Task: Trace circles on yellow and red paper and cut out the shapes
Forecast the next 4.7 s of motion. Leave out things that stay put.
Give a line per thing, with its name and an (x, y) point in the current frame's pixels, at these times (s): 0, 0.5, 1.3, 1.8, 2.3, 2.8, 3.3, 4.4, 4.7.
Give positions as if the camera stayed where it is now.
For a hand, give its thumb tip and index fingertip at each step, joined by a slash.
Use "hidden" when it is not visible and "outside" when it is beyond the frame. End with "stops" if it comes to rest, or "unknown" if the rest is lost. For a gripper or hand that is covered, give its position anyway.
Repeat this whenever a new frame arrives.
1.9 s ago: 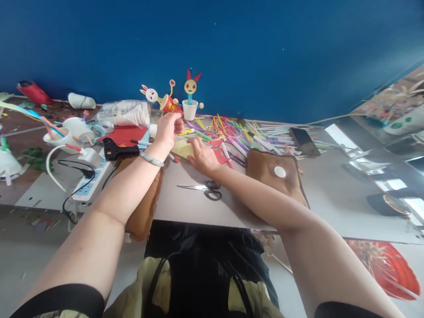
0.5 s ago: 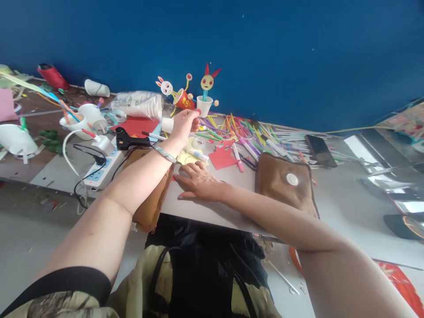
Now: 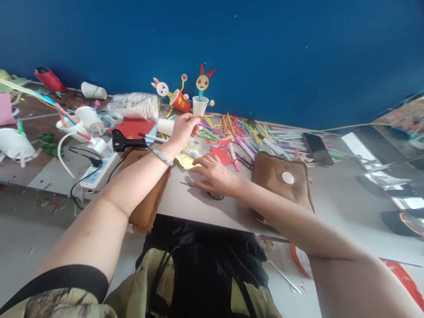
black-handled scissors: (211, 191) (211, 191) (211, 191) (211, 191) (211, 191) (211, 189) (218, 182) (235, 158) (233, 159)
red paper sheet: (223, 155) (217, 159) (178, 102) (182, 102) stops
small red paper circle: (201, 117) (210, 131) (213, 141) (220, 143) (222, 155) (216, 136) (216, 129) (226, 140) (226, 141)
left hand: (199, 118)/(197, 122) (213, 130)/(208, 132) (213, 142)/(211, 144) (223, 146)/(216, 149) (225, 158)/(220, 161) (219, 136)/(214, 140) (217, 127)/(211, 131) (225, 140)/(222, 143) (226, 140)/(224, 143)
right hand: (191, 182)/(189, 172) (216, 172)/(219, 166) (190, 109)/(184, 109) (221, 144)/(221, 144) (226, 153)/(227, 161) (220, 193)/(221, 189) (231, 183)/(227, 183) (232, 166)/(229, 173) (231, 167)/(227, 175)

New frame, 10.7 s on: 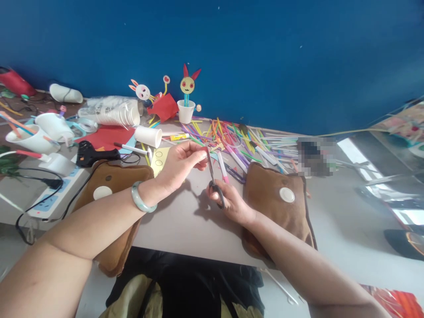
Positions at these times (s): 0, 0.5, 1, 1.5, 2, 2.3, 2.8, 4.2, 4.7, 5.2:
small red paper circle: (207, 151) (206, 151) (205, 151) (204, 150) (205, 150) (205, 150) (202, 147) (205, 164) (197, 158) (198, 155)
clear glass jar: hidden hidden hidden hidden hidden hidden hidden outside (423, 186) outside
left hand: (207, 151)/(202, 154) (206, 150)/(203, 154) (204, 149)/(202, 153) (204, 149)/(202, 153) (205, 149)/(203, 154) (206, 150)/(203, 155) (202, 147)/(199, 150) (208, 168)/(201, 166) (199, 158)/(194, 160) (198, 158)/(194, 157)
right hand: (208, 192)/(211, 197) (208, 193)/(211, 197) (209, 195)/(211, 198) (209, 194)/(211, 198) (209, 194)/(212, 198) (210, 195)/(212, 198) (208, 192)/(211, 197) (387, 181)/outside (405, 177)/outside outside

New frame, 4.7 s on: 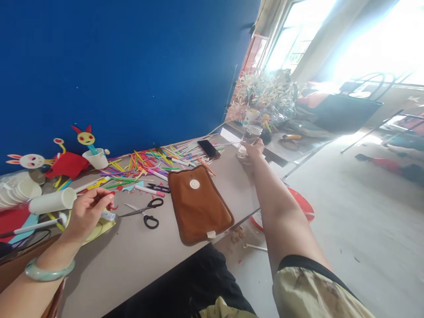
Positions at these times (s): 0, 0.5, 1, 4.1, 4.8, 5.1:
small red paper circle: (113, 194) (112, 192) (111, 193) (111, 190) (101, 184) (101, 184)
clear glass jar: (249, 143) (251, 150) (240, 258) (242, 147) (170, 169) (170, 169)
left hand: (114, 194)/(111, 198) (113, 194)/(110, 195) (113, 194)/(109, 194) (108, 190)/(106, 193) (103, 185)/(102, 188) (100, 184)/(101, 188)
right hand: (242, 142)/(251, 140) (240, 153)/(250, 145) (223, 274)/(221, 216) (236, 148)/(241, 141) (155, 219)/(156, 213) (153, 214)/(151, 204)

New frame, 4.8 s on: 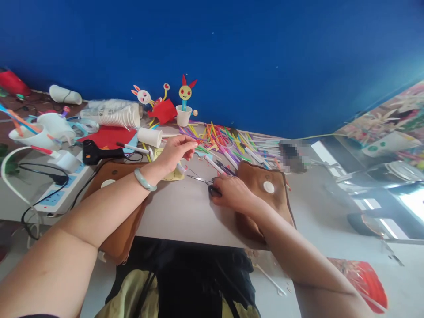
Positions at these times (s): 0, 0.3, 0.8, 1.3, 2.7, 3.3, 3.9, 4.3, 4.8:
black-handled scissors: (209, 183) (208, 181) (216, 179) (215, 169) stops
small red paper circle: (197, 142) (197, 142) (199, 142) (206, 146) (207, 151) stops
left hand: (199, 144)/(195, 146) (197, 142)/(195, 146) (199, 143)/(195, 145) (207, 145)/(202, 148) (208, 151)/(206, 154) (208, 150)/(205, 154) (208, 150)/(204, 155) (207, 150)/(204, 154) (210, 152)/(206, 156)
right hand: (215, 196)/(216, 191) (214, 190)/(214, 180) (222, 182)/(221, 180) (210, 180)/(212, 177) (208, 178)/(213, 183) stops

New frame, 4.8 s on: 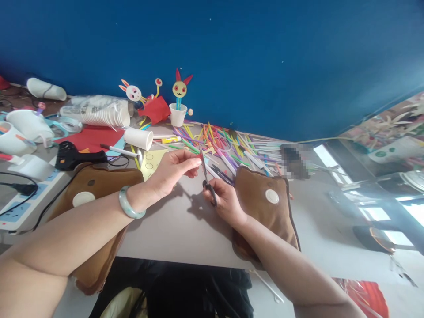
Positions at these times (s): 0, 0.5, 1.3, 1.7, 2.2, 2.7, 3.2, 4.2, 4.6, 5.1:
left hand: (202, 159)/(198, 163) (204, 161)/(197, 162) (201, 160)/(198, 164) (202, 162)/(198, 166) (202, 161)/(198, 166) (203, 160)/(198, 165) (201, 160)/(196, 164) (196, 148)/(197, 163) (203, 162)/(198, 165) (202, 161)/(198, 165)

